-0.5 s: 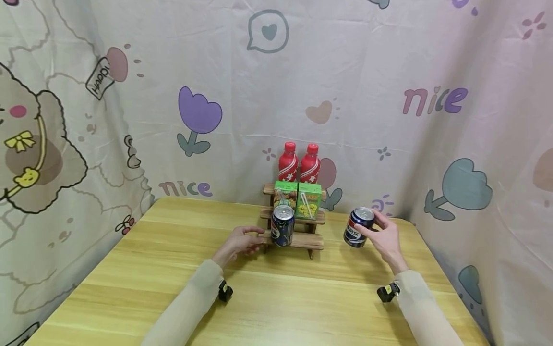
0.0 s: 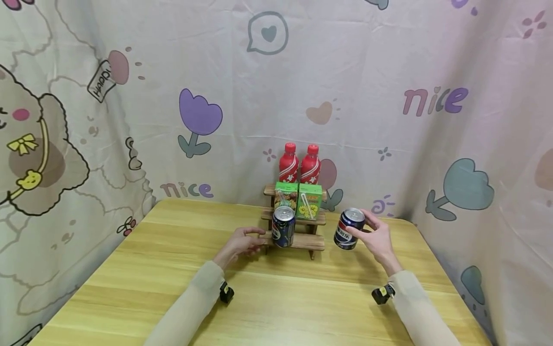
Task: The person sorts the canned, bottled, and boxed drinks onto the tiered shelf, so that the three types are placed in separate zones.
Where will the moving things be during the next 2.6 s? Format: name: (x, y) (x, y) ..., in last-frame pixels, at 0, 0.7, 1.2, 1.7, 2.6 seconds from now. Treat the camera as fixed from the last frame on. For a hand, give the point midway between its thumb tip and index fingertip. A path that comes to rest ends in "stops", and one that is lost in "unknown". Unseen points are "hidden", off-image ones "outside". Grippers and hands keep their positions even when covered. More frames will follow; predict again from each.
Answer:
blue Pepsi can: (349, 229) (335, 232) (325, 233) (317, 231) (308, 229)
right hand: (347, 219) (331, 223) (320, 225) (312, 222) (302, 221)

